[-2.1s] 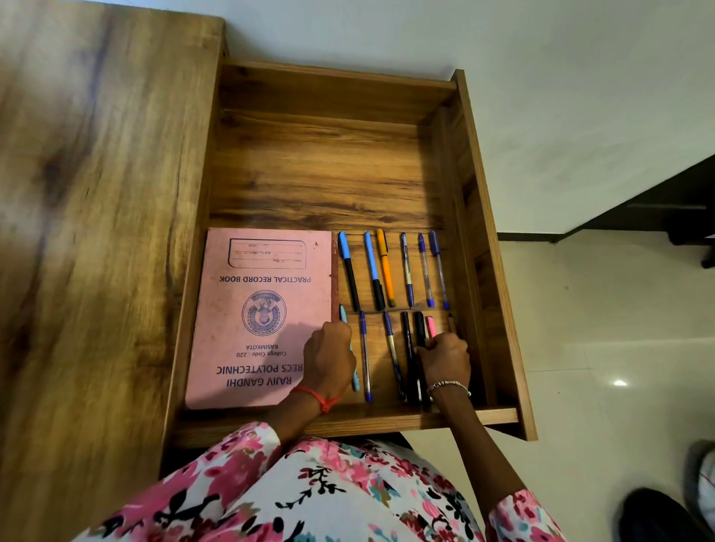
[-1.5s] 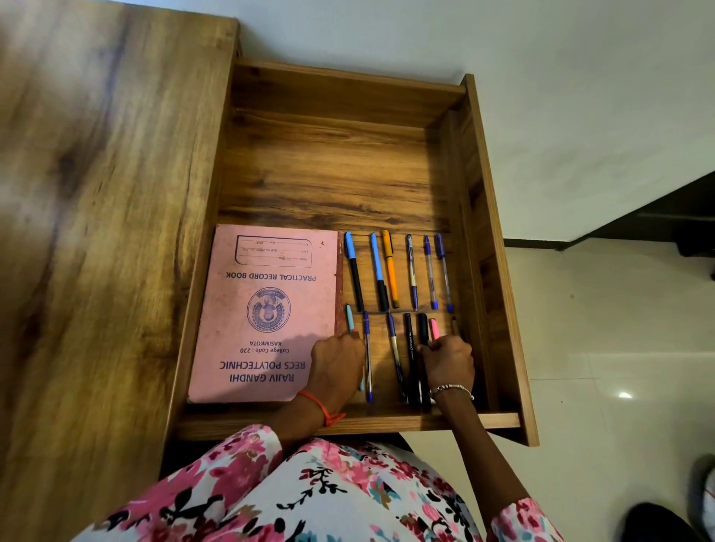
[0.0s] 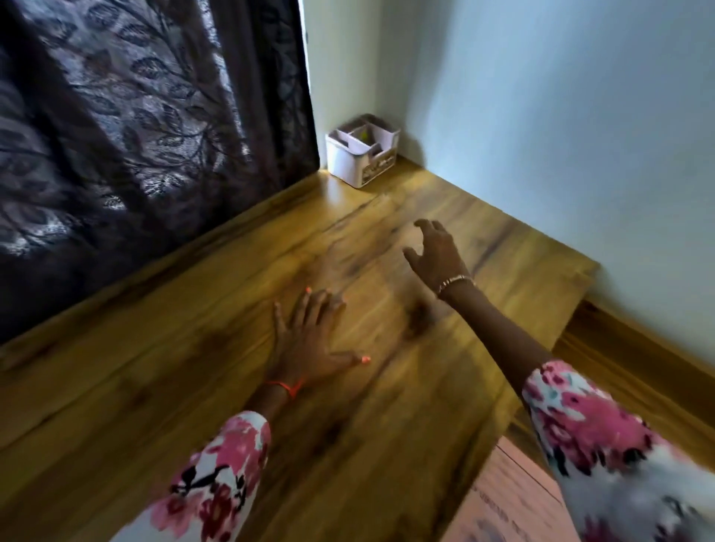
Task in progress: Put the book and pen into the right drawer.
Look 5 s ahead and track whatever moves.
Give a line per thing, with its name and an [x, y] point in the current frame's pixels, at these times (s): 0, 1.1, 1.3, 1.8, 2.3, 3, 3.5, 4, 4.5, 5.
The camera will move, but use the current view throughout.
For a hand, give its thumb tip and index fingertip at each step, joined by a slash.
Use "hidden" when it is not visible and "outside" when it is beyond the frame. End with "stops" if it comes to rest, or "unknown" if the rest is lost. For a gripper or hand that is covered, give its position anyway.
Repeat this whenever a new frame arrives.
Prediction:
pale pink compartment organizer: [362, 152] [447, 216] [556, 279] [706, 409] [627, 403] [609, 400] [615, 403] stops
left hand: [371, 358]/[343, 293] [367, 353]/[344, 294] [367, 357]/[343, 298] [505, 415]/[489, 364] [527, 431]/[501, 375] [515, 423]/[501, 373] [474, 506]/[479, 454] outside outside outside
right hand: [408, 247]/[415, 223] [469, 243]/[455, 235] [566, 316]/[560, 297] [706, 453]/[711, 433] [626, 443]/[626, 425] [602, 450]/[618, 424] outside/[706, 540] outside outside outside

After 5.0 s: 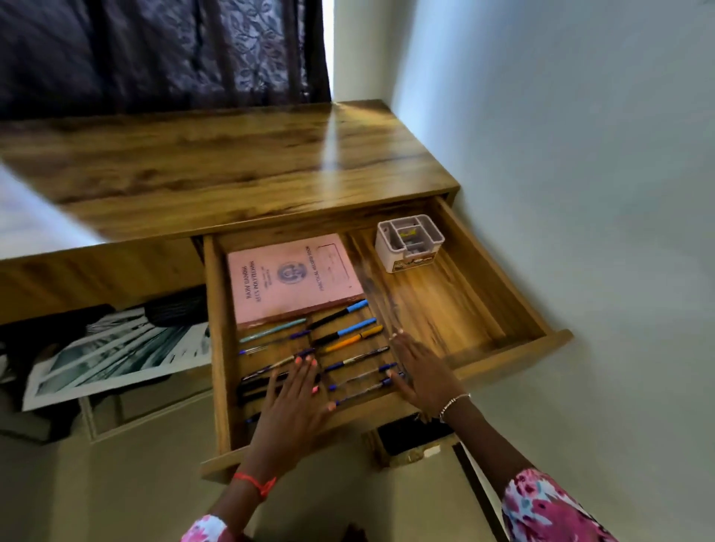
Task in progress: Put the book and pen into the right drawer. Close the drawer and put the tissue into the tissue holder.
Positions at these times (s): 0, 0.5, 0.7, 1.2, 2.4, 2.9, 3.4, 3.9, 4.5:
wooden desk drawer: [363, 318] [368, 307] [367, 298] [357, 278] [340, 237] [337, 220] [339, 212] [321, 206] hidden
left hand: [325, 400]/[312, 386] [339, 401]/[309, 358] [335, 389]/[306, 348] [324, 344]/[298, 306] [291, 242]/[272, 211] [287, 226]/[266, 203] [284, 221]/[266, 208] [235, 185]/[224, 182] [14, 221]/outside
right hand: [388, 365]/[392, 335] [385, 359]/[387, 329] [380, 348]/[382, 319] [365, 308]/[368, 285] [315, 237]/[324, 206] [311, 222]/[314, 193] [308, 206]/[312, 195] [272, 172]/[281, 188] [108, 185]/[117, 191]

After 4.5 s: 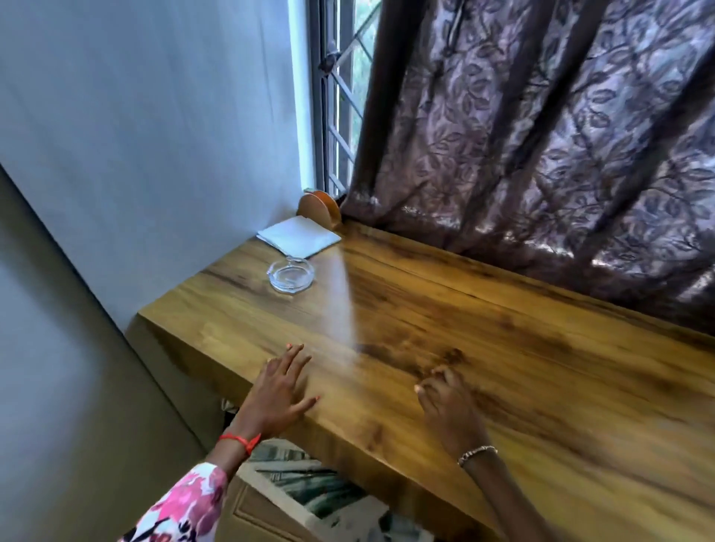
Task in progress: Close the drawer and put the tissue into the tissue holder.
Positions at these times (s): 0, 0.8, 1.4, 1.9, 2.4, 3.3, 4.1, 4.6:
white paper tissues: [298, 237] [298, 237] [298, 237] [306, 239] [305, 246] [307, 215] [361, 283] [369, 319]
left hand: [321, 396]/[312, 351] [267, 324]/[268, 316] [271, 242]/[263, 229] [290, 232]/[275, 219] [290, 233]/[284, 226] [293, 197]/[299, 195] [357, 253]/[360, 252] [347, 291]/[367, 285]
right hand: [419, 386]/[420, 387] [350, 304]/[352, 308] [331, 255]/[339, 251] [319, 246]/[337, 236] [320, 245]/[334, 236] [326, 210]/[339, 197] [390, 263]/[389, 254] [391, 306]/[404, 287]

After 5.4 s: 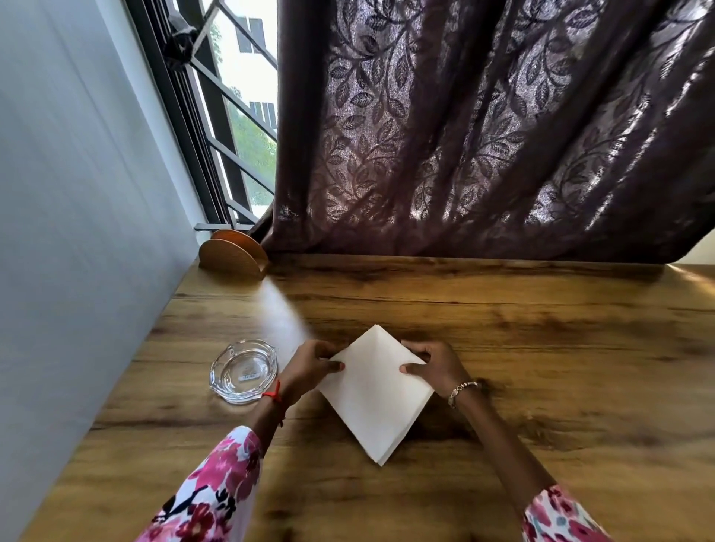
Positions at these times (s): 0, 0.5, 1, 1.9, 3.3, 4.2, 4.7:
white paper tissues: [377, 392] [379, 393] [382, 383] [352, 339] [196, 314] [205, 256] [228, 269]
brown semicircular tissue holder: [232, 254] [232, 254] [232, 254] [232, 254] [234, 261] [247, 297] [247, 297]
left hand: [341, 367]/[347, 351] [343, 365]/[349, 348] [341, 361]/[351, 340] [321, 317]/[316, 308] [176, 328]/[172, 316] [203, 279]/[191, 273] [207, 298]/[197, 290]
right hand: [400, 370]/[401, 341] [399, 378]/[406, 346] [415, 373]/[414, 345] [361, 332]/[357, 289] [261, 270]/[259, 266] [268, 267]/[262, 254] [287, 274]/[283, 266]

